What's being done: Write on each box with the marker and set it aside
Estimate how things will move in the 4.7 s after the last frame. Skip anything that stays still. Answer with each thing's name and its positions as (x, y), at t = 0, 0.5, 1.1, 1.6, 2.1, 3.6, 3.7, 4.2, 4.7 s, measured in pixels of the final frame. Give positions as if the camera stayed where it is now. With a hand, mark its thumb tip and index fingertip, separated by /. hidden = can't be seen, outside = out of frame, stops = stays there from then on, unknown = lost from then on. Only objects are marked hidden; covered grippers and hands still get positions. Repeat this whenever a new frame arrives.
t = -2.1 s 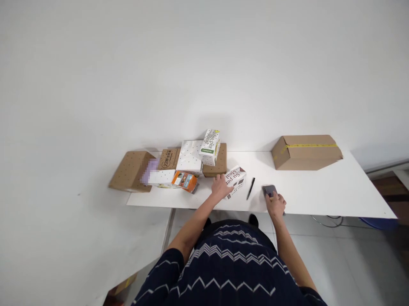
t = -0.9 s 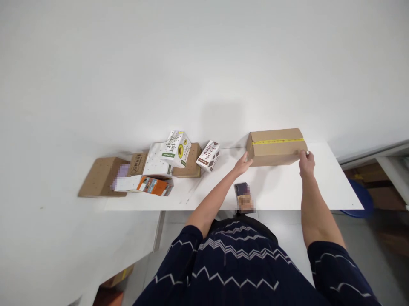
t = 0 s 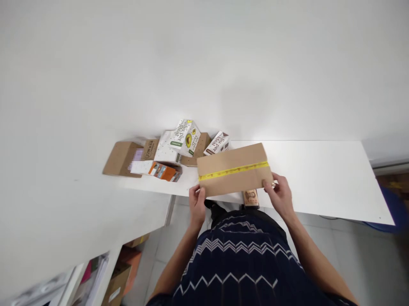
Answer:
cardboard box with yellow tape: (234, 170) (195, 183) (209, 180) (205, 191) (211, 190) (210, 187) stops
black marker: (229, 178) (229, 178) (229, 178) (229, 178) (229, 178) hidden hidden hidden (249, 158)
left hand: (202, 188)/(201, 186) (171, 198)/(171, 199) (184, 186)/(188, 186) (182, 211)/(185, 205) unknown
right hand: (266, 182)/(267, 173) (220, 189)/(222, 182) (230, 178)/(232, 172) (236, 196)/(233, 190) (233, 182)/(231, 184) (230, 184)/(229, 177) (232, 181)/(230, 177) (235, 176)/(237, 175) (240, 160)/(241, 160)

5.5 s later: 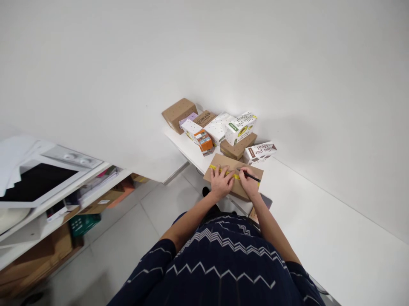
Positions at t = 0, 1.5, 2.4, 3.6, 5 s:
cardboard box with yellow tape: (234, 177) (234, 178) (234, 176) (229, 170) (233, 176)
smartphone with picture case: (262, 207) (258, 211) (271, 203) (245, 188) (264, 206)
left hand: (233, 178)/(234, 172) (233, 178)/(235, 172) (233, 178)/(235, 172) (232, 180)/(232, 174) (209, 167)/(208, 167)
right hand: (241, 171)/(240, 171) (257, 195)/(266, 196) (282, 193)/(263, 188) (253, 178)/(237, 178) (261, 190)/(254, 187)

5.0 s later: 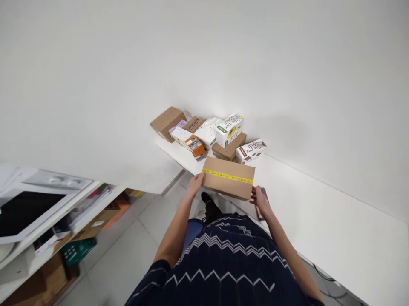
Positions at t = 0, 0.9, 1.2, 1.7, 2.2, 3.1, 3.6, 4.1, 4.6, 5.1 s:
cardboard box with yellow tape: (228, 178) (311, 177) stops
white Super Meal chocolate box: (251, 151) (251, 151) (253, 149) (243, 165) (228, 187) (229, 182) (226, 180) (224, 178) (227, 174) (231, 177)
black marker: hidden (252, 184) (252, 184) (252, 184) (252, 184) (251, 184) (251, 183) (252, 186) (253, 189) (264, 182)
left hand: (203, 171)/(202, 172) (271, 175)/(272, 166) (246, 159)/(246, 146) (237, 177)/(236, 165) (216, 187)/(215, 188) (224, 193)/(218, 180) unknown
right hand: (257, 187)/(250, 186) (331, 200)/(337, 199) (309, 200)/(312, 201) (264, 195)/(262, 196) (241, 189)/(240, 189) (247, 192)/(247, 190) (248, 192)/(247, 189) unknown

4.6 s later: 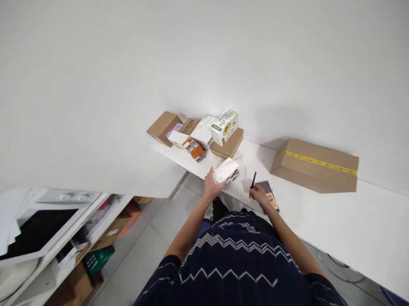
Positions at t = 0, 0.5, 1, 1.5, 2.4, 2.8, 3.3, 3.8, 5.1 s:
white Super Meal chocolate box: (226, 172) (231, 174) (234, 178) (231, 177) (231, 177) (231, 177) (236, 177) stops
black marker: (252, 184) (262, 176) (253, 173) (238, 173) (235, 175) (236, 175) (266, 168) (249, 179) hidden
smartphone with picture case: (268, 196) (268, 196) (268, 196) (268, 196) (268, 196) (268, 196) (268, 196) (268, 196) (257, 186)
left hand: (225, 182)/(213, 167) (227, 185)/(220, 171) (232, 188)/(224, 170) stops
right hand: (251, 190)/(249, 189) (256, 179)/(257, 179) (247, 171)/(247, 170) (231, 174)/(231, 175) (230, 175)/(229, 176) (230, 174)/(230, 176) (256, 165)/(252, 169) (249, 184)/(251, 183) (266, 179)/(249, 177)

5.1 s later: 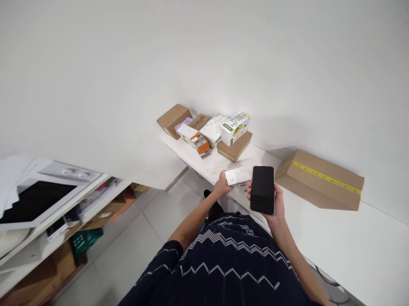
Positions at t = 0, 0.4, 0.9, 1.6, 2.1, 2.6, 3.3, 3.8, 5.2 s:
white Super Meal chocolate box: (239, 176) (237, 173) (232, 175) (243, 165) (282, 158) stops
white Super Meal avocado box: (235, 128) (235, 128) (235, 128) (235, 128) (235, 128) (236, 126) (231, 171) (230, 179) (237, 184)
smartphone with picture case: (263, 190) (243, 196) (247, 192) (267, 201) (267, 199) (266, 199) (271, 205) stops
left hand: (233, 187)/(228, 173) (233, 185)/(228, 173) (233, 186)/(228, 173) (240, 176)/(232, 166) (276, 173)/(268, 159) (233, 135)/(224, 121) (214, 167)/(213, 165) (217, 172)/(218, 172) (227, 185)/(227, 185)
right hand: (272, 184)/(254, 180) (249, 188)/(233, 189) (253, 185)/(237, 188) (263, 205)/(271, 197) (263, 204)/(270, 197) (263, 203)/(269, 197) (253, 189)/(255, 184) (241, 194)/(243, 181) unknown

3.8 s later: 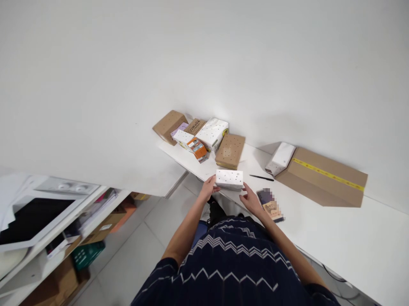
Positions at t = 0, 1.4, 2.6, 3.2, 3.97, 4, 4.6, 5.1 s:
white Super Meal avocado box: (229, 181) (236, 185) (234, 179) (242, 177) (235, 177) (235, 177) (243, 178) (243, 178)
black marker: (262, 178) (262, 178) (262, 178) (262, 178) (267, 171) (267, 175) (245, 181) (243, 180)
left hand: (216, 176)/(217, 175) (227, 187)/(227, 187) (227, 183)/(223, 172) (237, 187)/(234, 170) (228, 186)/(221, 170) (229, 187)/(223, 170) (235, 183)/(227, 172) (234, 184)/(227, 173)

